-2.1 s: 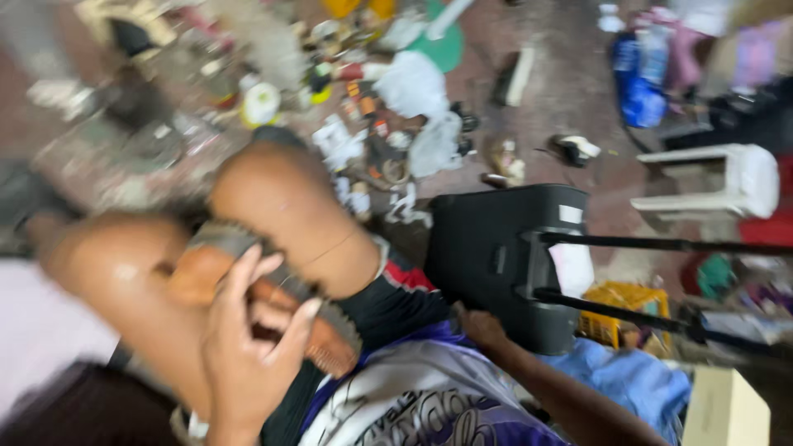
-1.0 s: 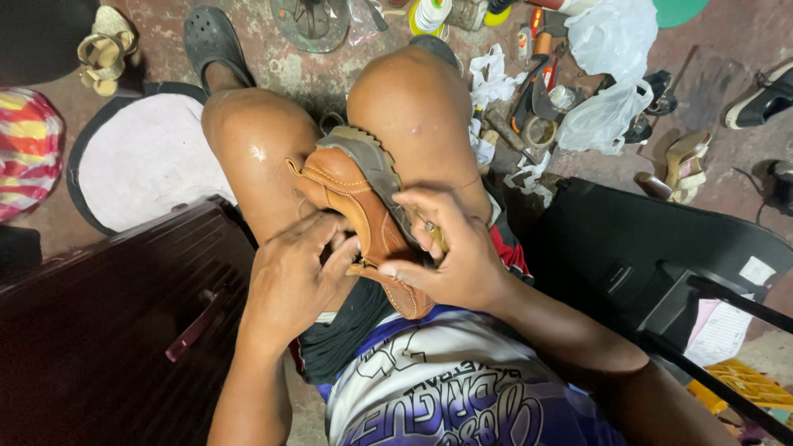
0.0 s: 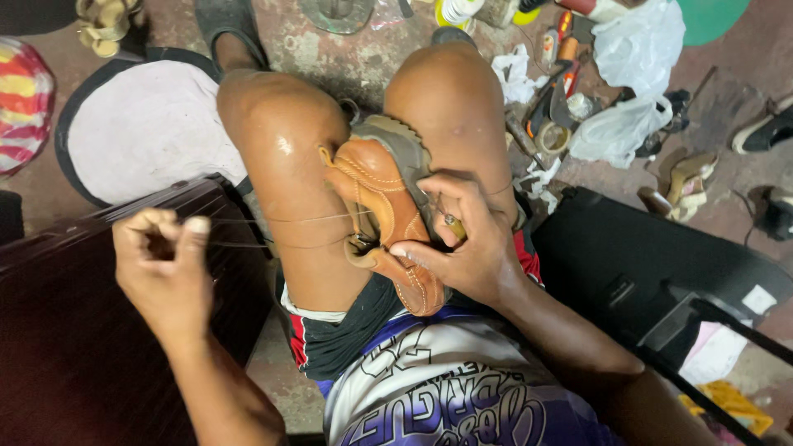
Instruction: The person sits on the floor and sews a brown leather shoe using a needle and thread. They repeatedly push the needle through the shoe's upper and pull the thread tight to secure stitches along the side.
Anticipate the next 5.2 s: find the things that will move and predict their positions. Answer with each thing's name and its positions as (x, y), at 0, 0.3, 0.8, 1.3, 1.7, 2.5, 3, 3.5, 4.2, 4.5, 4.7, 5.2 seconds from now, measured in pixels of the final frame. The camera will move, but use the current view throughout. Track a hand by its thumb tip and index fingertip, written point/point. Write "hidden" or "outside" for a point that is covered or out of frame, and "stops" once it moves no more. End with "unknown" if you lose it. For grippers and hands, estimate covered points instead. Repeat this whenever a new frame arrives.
brown leather shoe: (392, 213) (389, 206) (389, 202) (394, 200) (397, 192) (403, 223) (383, 224) (383, 232) (393, 222) (384, 219) (383, 213) (383, 207)
wooden-handled stitching awl: (452, 224) (457, 229) (439, 214) (527, 168) (472, 188) (486, 205) (501, 167) (451, 200) (486, 227) (463, 228) (463, 225) (459, 221)
thin brown sewing thread: (291, 223) (467, 194) (483, 184) (447, 184) (490, 148) (429, 202) (439, 185) (454, 181) (471, 175) (465, 173) (468, 170) (468, 167)
left hand: (189, 214)/(174, 239) (377, 226)/(364, 212) (359, 215)/(336, 253) (387, 217)/(370, 207) (381, 213)/(367, 199) (419, 227)/(390, 225) (378, 222)/(376, 207) (371, 221)/(372, 204) (373, 216)/(376, 190) (367, 208)/(374, 190) (369, 209)/(374, 190) (372, 207)/(371, 198)
right hand: (396, 250)/(426, 181) (420, 274)/(452, 162) (433, 247)/(445, 211) (506, 180)/(497, 199) (443, 197)/(457, 205) (511, 181)/(486, 185) (508, 186)/(504, 168) (471, 214)/(462, 198) (464, 220)/(451, 203) (445, 225)/(430, 207) (450, 220)/(430, 202) (451, 215)/(430, 194)

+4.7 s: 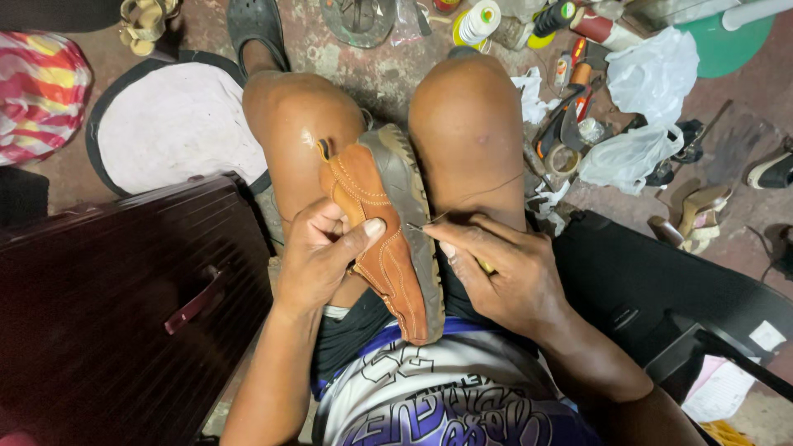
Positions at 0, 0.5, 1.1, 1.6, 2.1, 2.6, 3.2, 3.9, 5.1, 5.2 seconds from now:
brown leather shoe: (389, 233) (390, 227) (386, 215) (384, 216) (414, 226) (424, 222) (417, 229) (406, 231) (419, 226) (415, 234)
wooden-handled stitching awl: (465, 250) (462, 246) (423, 213) (456, 218) (487, 222) (492, 212) (469, 217) (442, 212) hidden hidden
thin brown sewing thread: (473, 198) (474, 195) (469, 186) (477, 183) (313, 224) (315, 224) (316, 223) (315, 221) (328, 258) (319, 258)
left hand: (376, 228)/(382, 210) (379, 227)/(379, 218) (385, 220)/(380, 225) (392, 220)/(364, 241) (243, 227)/(219, 201) (318, 236)/(337, 230) (402, 223)/(394, 225) (393, 228)/(385, 227) (444, 237)/(449, 214) (440, 253)/(453, 208)
right hand: (453, 245)/(435, 226) (454, 240)/(435, 218) (437, 226)/(426, 207) (415, 214)/(432, 214) (457, 218)/(464, 208) (461, 214)/(466, 201) (453, 218)/(456, 207) (434, 227)/(473, 218) (458, 252)/(467, 214) (469, 232)/(466, 209)

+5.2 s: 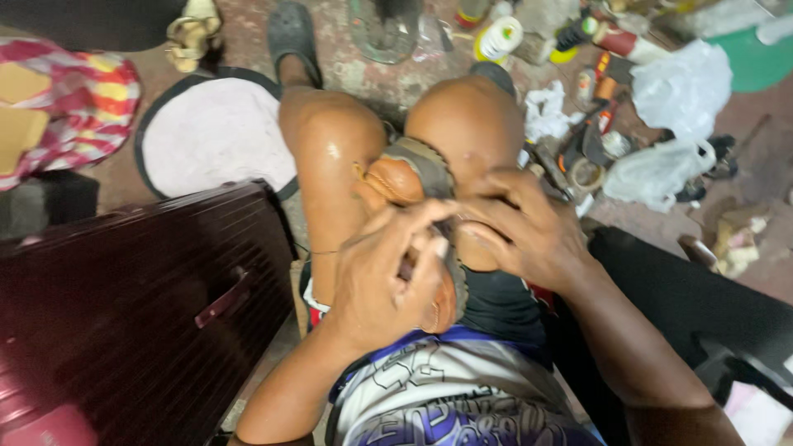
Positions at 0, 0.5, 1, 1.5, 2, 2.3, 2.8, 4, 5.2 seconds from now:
wooden-handled stitching awl: hidden hidden hidden hidden hidden hidden (513, 220) (492, 239) (495, 184)
thin brown sewing thread: (325, 253) (350, 245) (342, 249) (333, 257) (481, 202) (482, 198) (460, 196) (473, 216) (360, 212)
left hand: (439, 247)/(450, 203) (460, 257)/(452, 183) (460, 263)/(453, 199) (454, 272)/(470, 182) (464, 268)/(471, 171) (465, 251)/(452, 146) (363, 224)/(376, 208) (403, 229)/(390, 225) (390, 224)/(373, 232)
right hand: (472, 230)/(468, 208) (480, 233)/(479, 211) (697, 178)/(702, 167) unknown

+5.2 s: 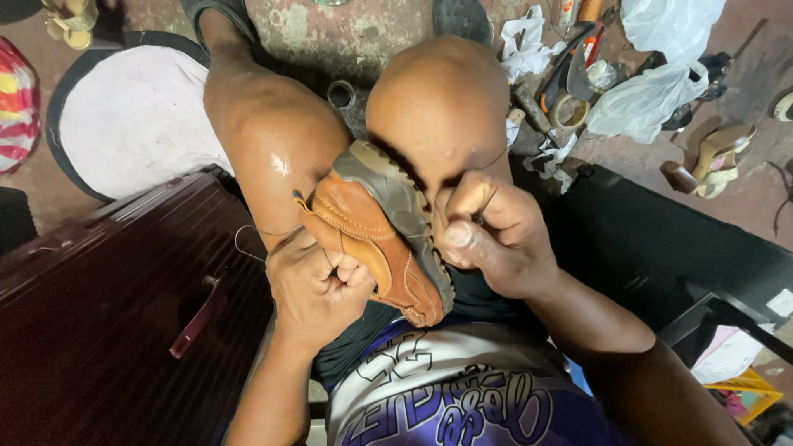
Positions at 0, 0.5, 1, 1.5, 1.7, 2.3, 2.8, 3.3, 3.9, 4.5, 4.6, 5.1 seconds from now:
brown leather shoe: (387, 233) (394, 235) (394, 248) (391, 243) (380, 242) (369, 236) (371, 235) (370, 237) (375, 250) (401, 248) (405, 247) (418, 232)
wooden-handled stitching awl: (477, 217) (523, 213) (560, 210) (507, 245) (476, 265) (425, 252) (414, 244) (419, 243) (426, 242) (466, 248) (461, 246) (453, 234)
thin brown sewing thread: (325, 254) (302, 242) (292, 270) (447, 227) (447, 227) (447, 227) (447, 227) (447, 227) (340, 246) (369, 260) (281, 258) (297, 236)
left hand: (362, 255)/(343, 273) (358, 270)/(343, 272) (149, 353)/(187, 325) (395, 278)/(365, 273) (377, 259)/(368, 262) (359, 258)/(355, 255) (368, 255)/(350, 267) (367, 257)/(355, 268) (346, 276)/(350, 255) (343, 266)/(355, 256) (362, 263)/(362, 254) (386, 244)/(377, 244)
right hand: (454, 231)/(468, 240) (464, 193)/(479, 217) (611, 166)/(560, 163) (495, 244)/(487, 225) (455, 258)/(444, 242) (437, 260)/(417, 241) (439, 266)/(421, 240) (425, 256)/(434, 251) (420, 249)/(430, 233) (437, 249)/(442, 237) (439, 249)/(443, 237) (449, 240)/(454, 224)

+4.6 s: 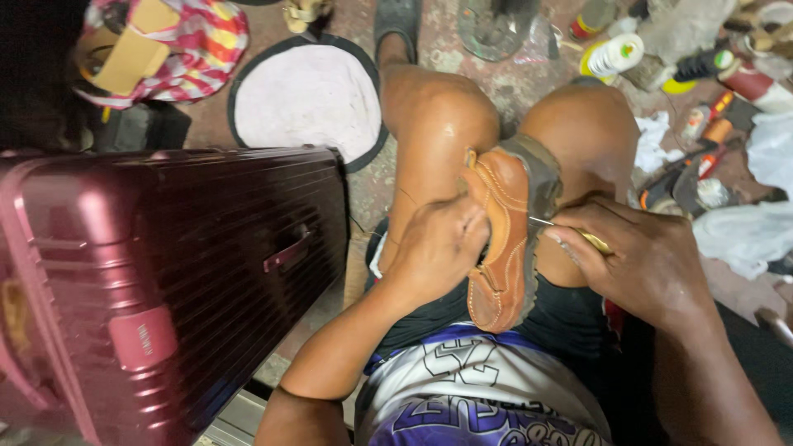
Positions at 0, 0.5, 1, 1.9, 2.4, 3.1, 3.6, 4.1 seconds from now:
brown leather shoe: (511, 233) (524, 227) (524, 227) (510, 195) (523, 221) (514, 187) (509, 203) (522, 200)
wooden-handled stitching awl: (580, 235) (575, 224) (564, 216) (602, 249) hidden hidden hidden hidden
thin brown sewing thread: (406, 196) (417, 190) (421, 200) (431, 223) (540, 223) (522, 220) (513, 219) (576, 210)
left hand: (487, 215)/(484, 213) (505, 214)/(493, 215) (505, 218)/(507, 213) (583, 248)/(588, 219) (544, 234)/(563, 200) (574, 264)/(577, 161) (558, 266)/(565, 155) (578, 251)/(581, 141)
right hand: (556, 233)/(566, 223) (568, 228)/(578, 216) (547, 220)/(587, 209) (596, 249)/(641, 253) (566, 250)/(580, 237) (675, 168)/(671, 151) outside (632, 234)/(639, 211)

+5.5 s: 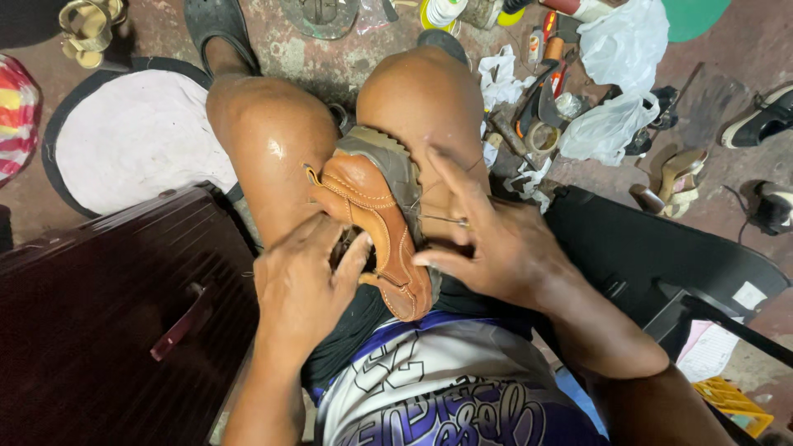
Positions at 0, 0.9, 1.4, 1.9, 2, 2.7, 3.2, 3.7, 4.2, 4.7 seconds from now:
brown leather shoe: (378, 221) (384, 218) (377, 218) (386, 232) (386, 232) (372, 231) (370, 230) (366, 223) (362, 217) (367, 221)
wooden-handled stitching awl: (456, 222) (433, 218) (418, 215) (549, 179) (558, 185) (459, 235) (422, 224) (407, 210) stops
thin brown sewing thread: (434, 204) (446, 153) (449, 142) (453, 175) (453, 175) (453, 175) (453, 175) (453, 175) (367, 201) (271, 231)
left hand: (358, 237)/(339, 234) (363, 237)/(359, 218) (365, 234)/(352, 250) (182, 265)/(189, 260) (177, 277)/(155, 251) (355, 230)/(356, 209) (363, 227)/(361, 210) (362, 227)/(360, 214) (361, 222)/(357, 211) (341, 239)/(337, 225)
right hand: (426, 265)/(443, 154) (463, 204)/(469, 221) (380, 205)/(396, 207) (588, 132)/(543, 127) (584, 138)/(548, 129) (437, 228)/(424, 211) (431, 230)/(418, 209) (433, 227)/(413, 203) (418, 223)/(404, 205) (411, 218)/(417, 202)

